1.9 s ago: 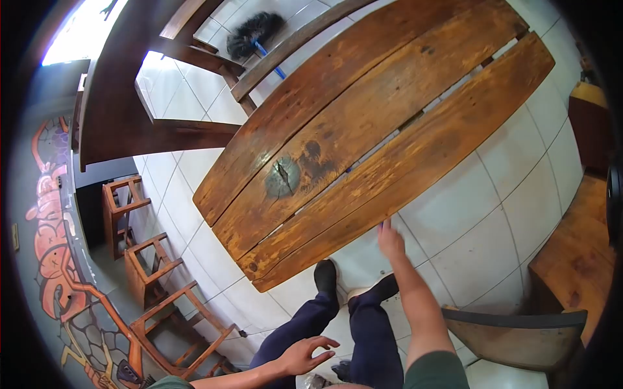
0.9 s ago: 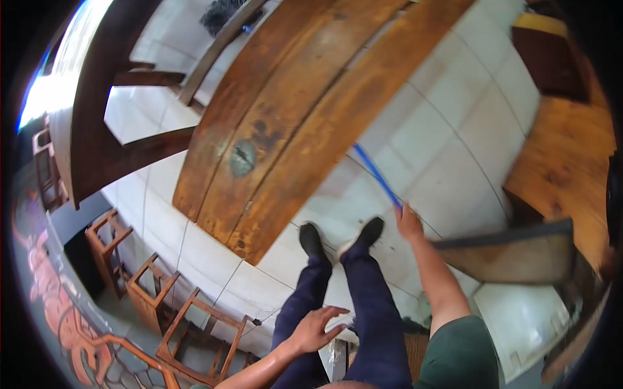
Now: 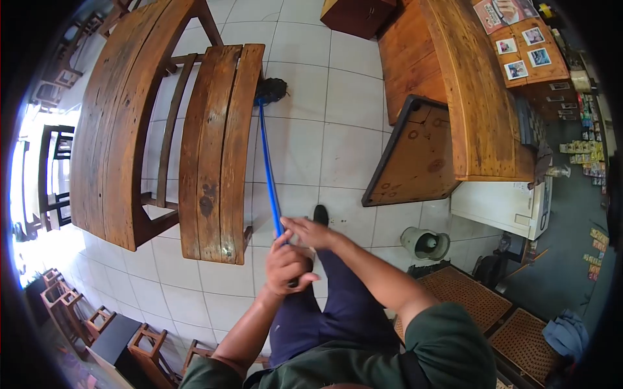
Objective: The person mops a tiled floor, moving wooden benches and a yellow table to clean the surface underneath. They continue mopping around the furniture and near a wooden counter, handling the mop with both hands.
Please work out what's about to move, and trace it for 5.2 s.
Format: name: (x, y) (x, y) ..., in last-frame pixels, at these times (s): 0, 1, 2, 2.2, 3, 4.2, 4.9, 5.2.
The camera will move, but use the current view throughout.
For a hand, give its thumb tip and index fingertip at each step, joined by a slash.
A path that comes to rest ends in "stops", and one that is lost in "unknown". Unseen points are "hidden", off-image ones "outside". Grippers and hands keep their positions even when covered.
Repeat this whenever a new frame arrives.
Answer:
blue-handled string mop: (269, 170) (349, 119) (335, 192) (301, 240) (335, 234) (332, 348) (329, 317) (345, 313)
left hand: (322, 276)/(301, 271) (322, 114)/(306, 145) (347, 279)/(325, 288) (354, 368)/(335, 362) (371, 346)/(359, 349) outside outside (384, 383)/(382, 380)
right hand: (281, 225)/(279, 233) (340, 126)/(348, 136) (319, 177)/(330, 185) (275, 227)/(289, 229) (316, 222)/(326, 223) (318, 330)/(324, 321) (321, 291)/(326, 281) (330, 281)/(338, 275)

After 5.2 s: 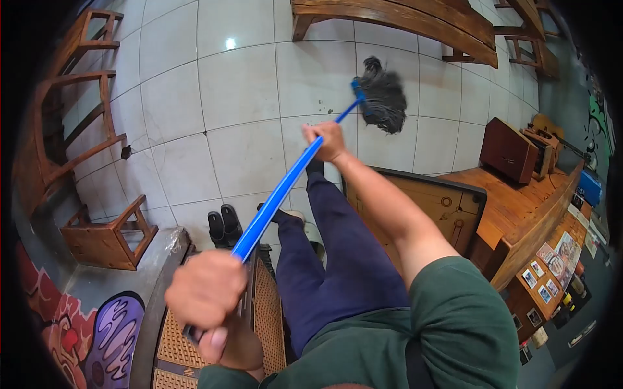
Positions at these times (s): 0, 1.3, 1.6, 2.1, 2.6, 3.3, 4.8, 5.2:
blue-handled string mop: (310, 153) (261, 200) (280, 148) (231, 196) (172, 262) (219, 238) (283, 258) (252, 209)
left hand: (225, 334)/(205, 314) outside (214, 354)/(211, 339) (185, 360)/(184, 353) outside (244, 388)/(231, 378) (254, 387)/(242, 379) (214, 366)/(208, 361)
right hand: (304, 129)/(312, 140) (236, 174)/(250, 177) (263, 137)/(277, 137) (238, 156)/(254, 161) (172, 235)/(187, 232) (209, 197)/(226, 197) (277, 219)/(289, 222) (240, 174)/(254, 180)

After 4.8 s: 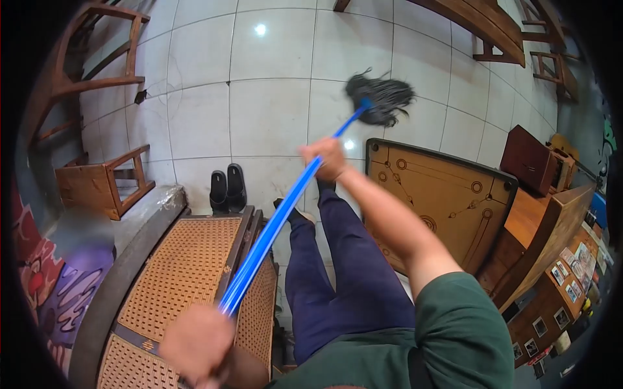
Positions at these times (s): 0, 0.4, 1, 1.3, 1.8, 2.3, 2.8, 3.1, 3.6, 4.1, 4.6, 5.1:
blue-handled string mop: (310, 171) (283, 96) (389, 120) (405, 132) (174, 212) (199, 237) (200, 277) (197, 276) (297, 212) (291, 274) (304, 323) (320, 324)
left hand: (218, 379)/(202, 362) (143, 310)/(145, 307) (256, 310)/(191, 272) (369, 231)/(349, 224) outside outside outside outside (278, 362)/(265, 350) outside outside outside
right hand: (300, 151)/(314, 161) (269, 87)/(282, 101) (352, 108)/(358, 123) (390, 112)/(392, 121) (189, 177)/(207, 184) (212, 213)/(231, 212) (194, 229)/(209, 229) (187, 232)/(200, 225) (287, 154)/(301, 161) (265, 235)/(279, 231) (283, 273)/(288, 273) (296, 272)/(301, 273)

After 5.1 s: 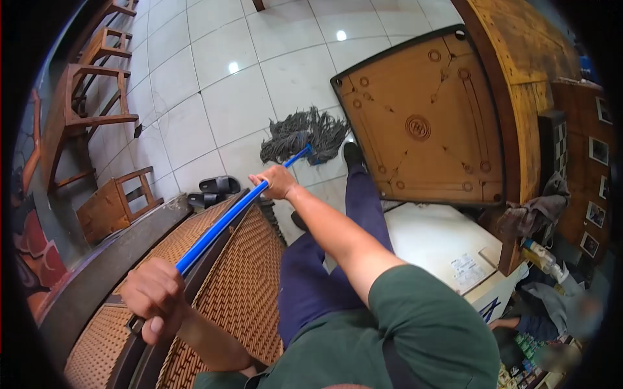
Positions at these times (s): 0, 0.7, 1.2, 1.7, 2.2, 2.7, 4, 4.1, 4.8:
blue-handled string mop: (256, 193) (238, 217) (227, 166) (212, 196) (213, 210) (234, 179) (326, 165) (324, 147) (336, 185)
left hand: (160, 321)/(156, 314) (171, 348)/(161, 337) (171, 320)/(158, 311) (159, 333)/(147, 321) (174, 347)/(165, 334) (173, 327)/(158, 315) (269, 301)/(245, 291) (296, 282)/(270, 282) (298, 336)/(259, 324)
right hand: (251, 178)/(264, 186) (241, 191)/(253, 197) (223, 172)/(237, 174) (213, 181)/(224, 185) (213, 185)/(225, 186) (258, 192)/(252, 156) (314, 146)/(324, 156) (309, 129)/(319, 140) (312, 161)/(319, 174)

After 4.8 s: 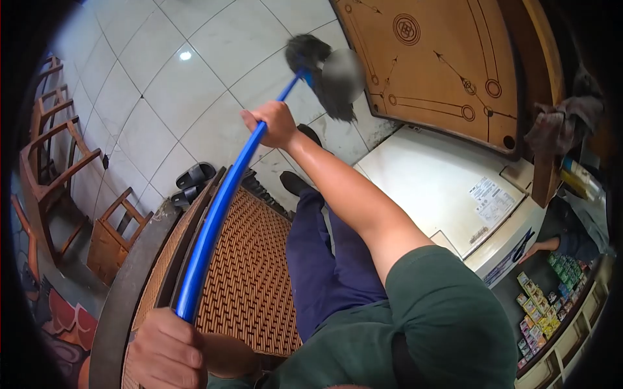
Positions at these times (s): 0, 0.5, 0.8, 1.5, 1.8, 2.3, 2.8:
blue-handled string mop: (255, 139) (311, 177) (245, 212) (287, 235) (245, 275) (227, 238) (346, 228)
left hand: outside/(178, 379) (203, 332)/(194, 319) outside (239, 388)/(227, 374) outside outside (295, 367)/(281, 357)
right hand: (244, 117)/(262, 128) (302, 149)/(316, 160) (225, 185)/(242, 191) (283, 193)/(297, 197) (231, 236)/(249, 231) (205, 224)/(219, 217) (327, 192)/(340, 197)

